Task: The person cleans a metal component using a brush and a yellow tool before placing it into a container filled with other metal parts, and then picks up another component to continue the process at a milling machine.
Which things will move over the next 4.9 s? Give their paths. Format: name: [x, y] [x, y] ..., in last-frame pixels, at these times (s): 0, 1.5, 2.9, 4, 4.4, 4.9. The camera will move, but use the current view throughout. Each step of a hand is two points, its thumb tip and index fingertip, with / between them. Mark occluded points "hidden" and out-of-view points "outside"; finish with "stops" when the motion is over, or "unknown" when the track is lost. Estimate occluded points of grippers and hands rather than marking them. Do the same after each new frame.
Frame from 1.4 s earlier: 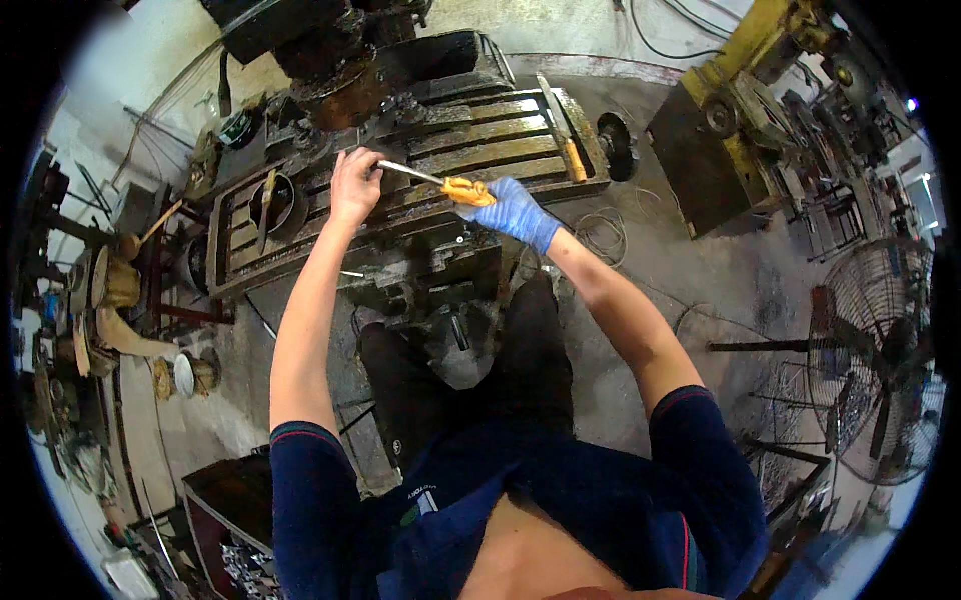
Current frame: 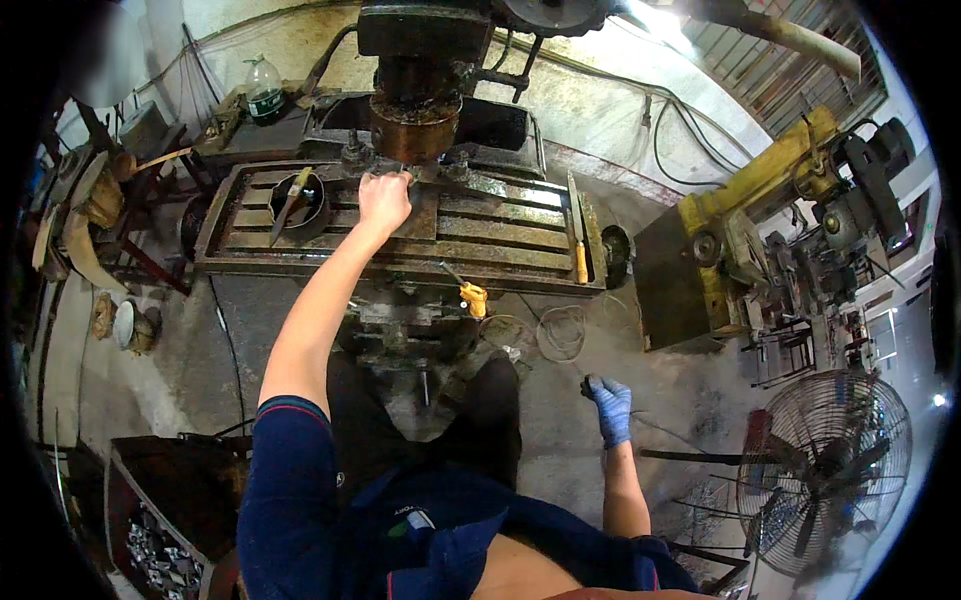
long machine feed lever: [769, 28] [772, 30] [682, 136] [664, 144] [666, 150] [690, 144]
left hand: [399, 191]/[403, 186] [409, 181]/[400, 166] [396, 193]/[393, 178] [149, 508]/[137, 489] [166, 486]/[159, 477] [103, 450]/[85, 425]

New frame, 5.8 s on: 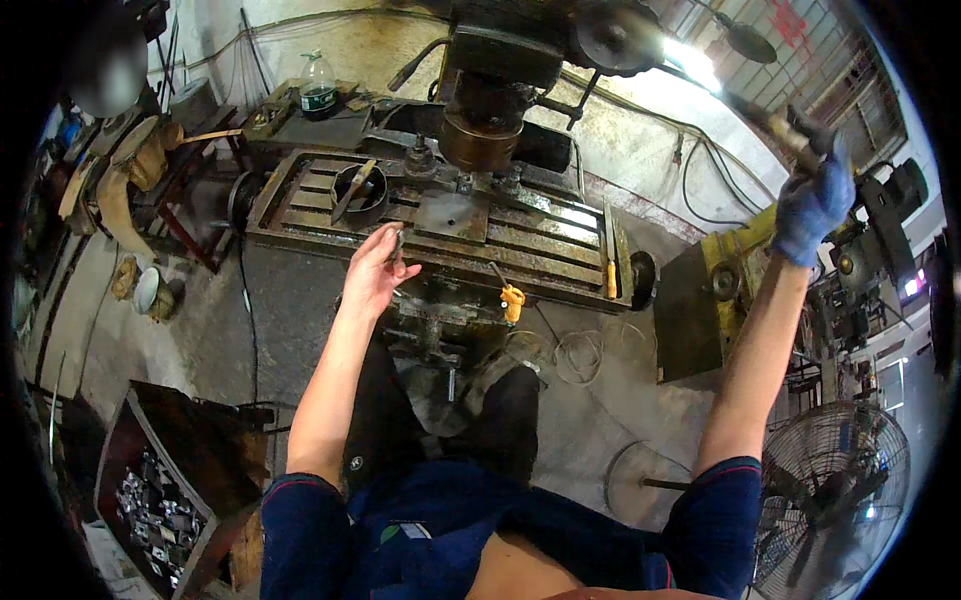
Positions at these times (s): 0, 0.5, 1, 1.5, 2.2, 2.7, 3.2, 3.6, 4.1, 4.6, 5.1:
yellow air blow gun: [512, 301] [512, 301] [552, 275] [491, 228] [479, 343] [492, 328] [515, 240] [511, 297] stops
long machine feed lever: [766, 122] [788, 82] [788, 82] [788, 82] [788, 82] [788, 82] [788, 82] [788, 82] [788, 82] [781, 67] [707, 154]
small metal component: [398, 243] [359, 281] [330, 294] [318, 321] [407, 304] [417, 293] [448, 203] [446, 205] [467, 180] [470, 178] [464, 183]
left hand: [395, 235]/[403, 226] [348, 273]/[359, 263] [323, 292]/[324, 283] [315, 309]/[316, 308] [400, 295]/[408, 293] [415, 283]/[422, 281] [444, 213]/[453, 197] [440, 215]/[444, 202] [463, 195]/[461, 184] [462, 189]/[450, 176] [462, 191]/[448, 184]
right hand: [826, 147]/[814, 127] [535, 316]/[534, 312] [524, 295]/[537, 275] [493, 253]/[512, 248] [483, 374]/[505, 369] [496, 350]/[518, 349] [509, 266]/[522, 268] [507, 309]/[519, 309] [567, 347]/[571, 342] [858, 142]/[851, 106] [783, 250]/[759, 222]

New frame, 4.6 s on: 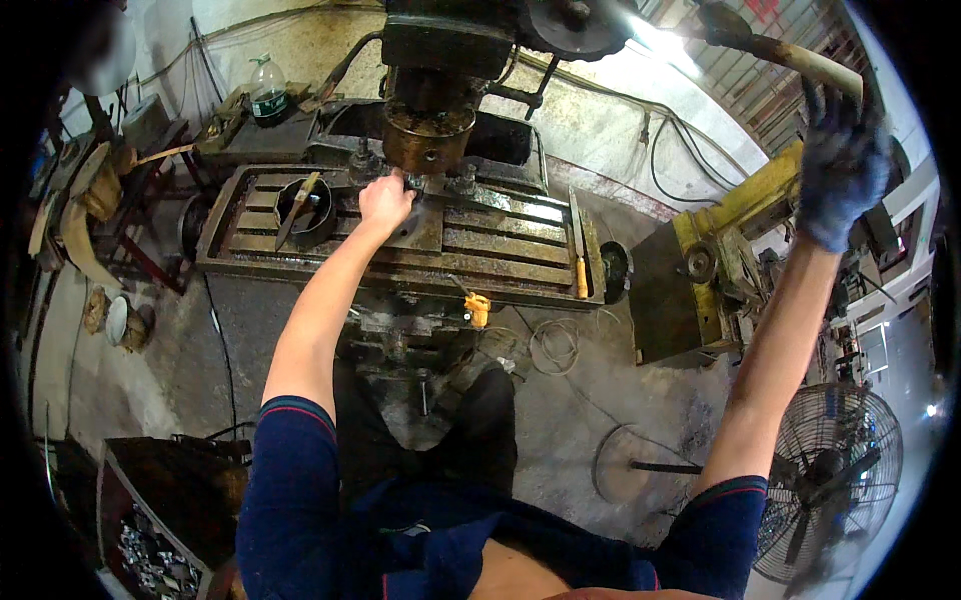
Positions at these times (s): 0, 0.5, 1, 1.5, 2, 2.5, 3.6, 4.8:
long machine feed lever: [781, 52] [686, 156] [704, 151] [698, 148] [696, 156] [682, 164] [684, 167] [654, 181]
wooden-handled brush: [296, 208] [296, 208] [296, 208] [296, 208] [296, 208] [299, 199] [373, 185] [396, 219]
left hand: [406, 195]/[392, 182] [405, 197]/[390, 191] [405, 198]/[397, 186] [403, 196]/[396, 184] [407, 197]/[395, 188] [327, 221]/[330, 198] [362, 194]/[361, 192] [377, 227]/[380, 222]
right hand: [852, 134]/[844, 93] [767, 254]/[739, 222] [778, 224]/[755, 197] [775, 218]/[747, 197] [756, 229]/[735, 205] [745, 244]/[720, 220] [749, 245]/[720, 223] [700, 271]/[669, 265]

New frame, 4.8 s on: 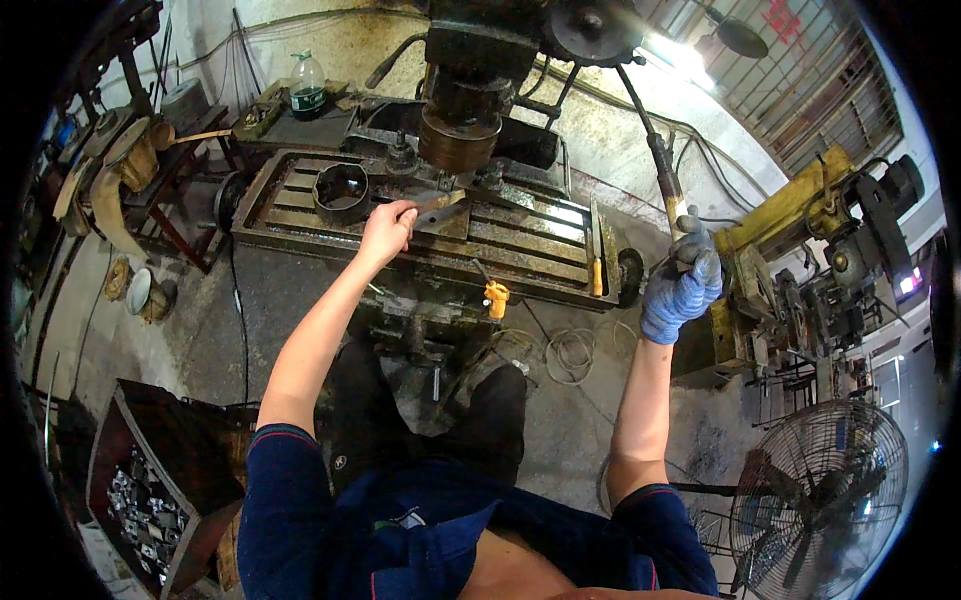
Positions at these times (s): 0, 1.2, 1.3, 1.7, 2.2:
long machine feed lever: [665, 172] [698, 153] [702, 150] [755, 97] [766, 76]
wooden-handled brush: [432, 206] [432, 198] [433, 195] [442, 182] [411, 183]
left hand: [414, 211]/[417, 207] [411, 207]/[413, 202] [412, 204]/[414, 199] [422, 191]/[424, 185] [382, 198]/[381, 187]
right hand: [708, 258]/[680, 255] [760, 232]/[733, 208] [765, 220]/[739, 201] [819, 117]/[815, 101] [824, 108]/[829, 87]

